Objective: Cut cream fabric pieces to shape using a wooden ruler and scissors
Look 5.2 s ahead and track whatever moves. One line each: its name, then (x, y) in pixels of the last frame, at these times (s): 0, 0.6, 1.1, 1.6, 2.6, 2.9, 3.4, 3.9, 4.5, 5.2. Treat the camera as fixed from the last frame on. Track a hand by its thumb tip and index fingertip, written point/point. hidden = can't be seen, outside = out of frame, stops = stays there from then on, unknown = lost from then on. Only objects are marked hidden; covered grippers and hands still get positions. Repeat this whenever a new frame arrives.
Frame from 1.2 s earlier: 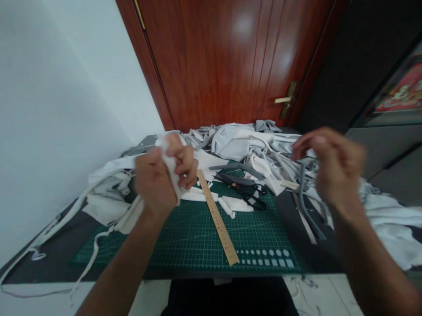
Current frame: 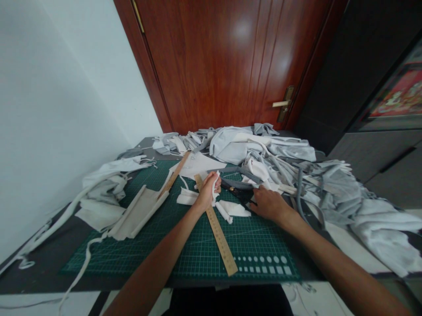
black tailor's scissors: (239, 192) (256, 181) (247, 171) (243, 170) (237, 179) (237, 179) (235, 181) (236, 179) (234, 179) (242, 175)
left hand: (221, 173)/(217, 180) (213, 169)/(212, 172) (221, 173)/(218, 173) (225, 176)/(219, 178) (220, 174)/(217, 172) (218, 174)/(216, 171) (221, 176)/(217, 174) stops
right hand: (252, 202)/(255, 197) (270, 188)/(273, 186) (247, 183)/(250, 183) (244, 184)/(250, 186) (249, 189)/(251, 182) (247, 189)/(250, 183) (246, 190)/(250, 186) (246, 190)/(250, 186) (246, 189)/(251, 188) (251, 186)/(256, 183)

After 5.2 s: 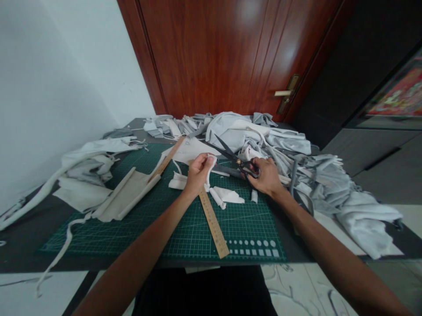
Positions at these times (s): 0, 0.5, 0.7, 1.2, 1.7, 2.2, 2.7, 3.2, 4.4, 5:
black tailor's scissors: (237, 162) (232, 166) (231, 166) (231, 165) (229, 166) (230, 165) (235, 162) (231, 167) stops
left hand: (214, 157)/(215, 159) (217, 161)/(214, 159) (217, 161)/(215, 159) (216, 160)/(216, 158) (215, 160)/(215, 157) (215, 159)/(215, 161) (214, 158)/(214, 163) (215, 159)/(212, 160) (217, 161)/(208, 154) (216, 160)/(208, 153)

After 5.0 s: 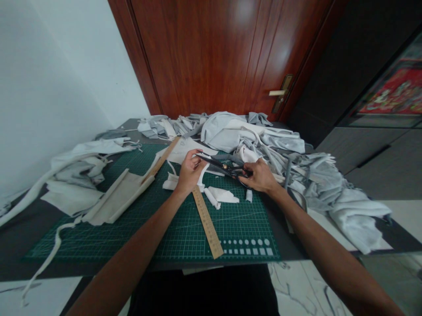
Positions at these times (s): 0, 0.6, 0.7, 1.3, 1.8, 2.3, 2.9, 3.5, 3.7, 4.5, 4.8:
black tailor's scissors: (225, 166) (229, 161) (235, 158) (226, 165) (224, 165) stops
small cream fabric piece: (202, 173) (201, 170) (202, 169) (204, 170) (205, 169) (209, 170) stops

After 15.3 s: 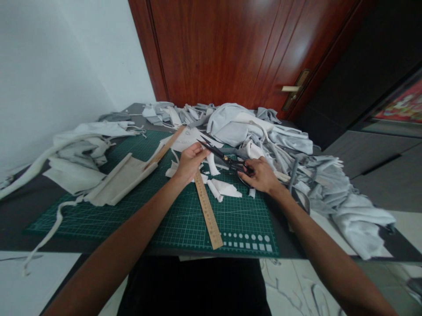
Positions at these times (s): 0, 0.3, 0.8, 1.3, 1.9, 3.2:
left hand: (212, 150)/(209, 145) (212, 151)/(209, 145) (212, 152)/(209, 145) (212, 152)/(208, 145) (213, 152)/(209, 146) (189, 156)/(182, 151)

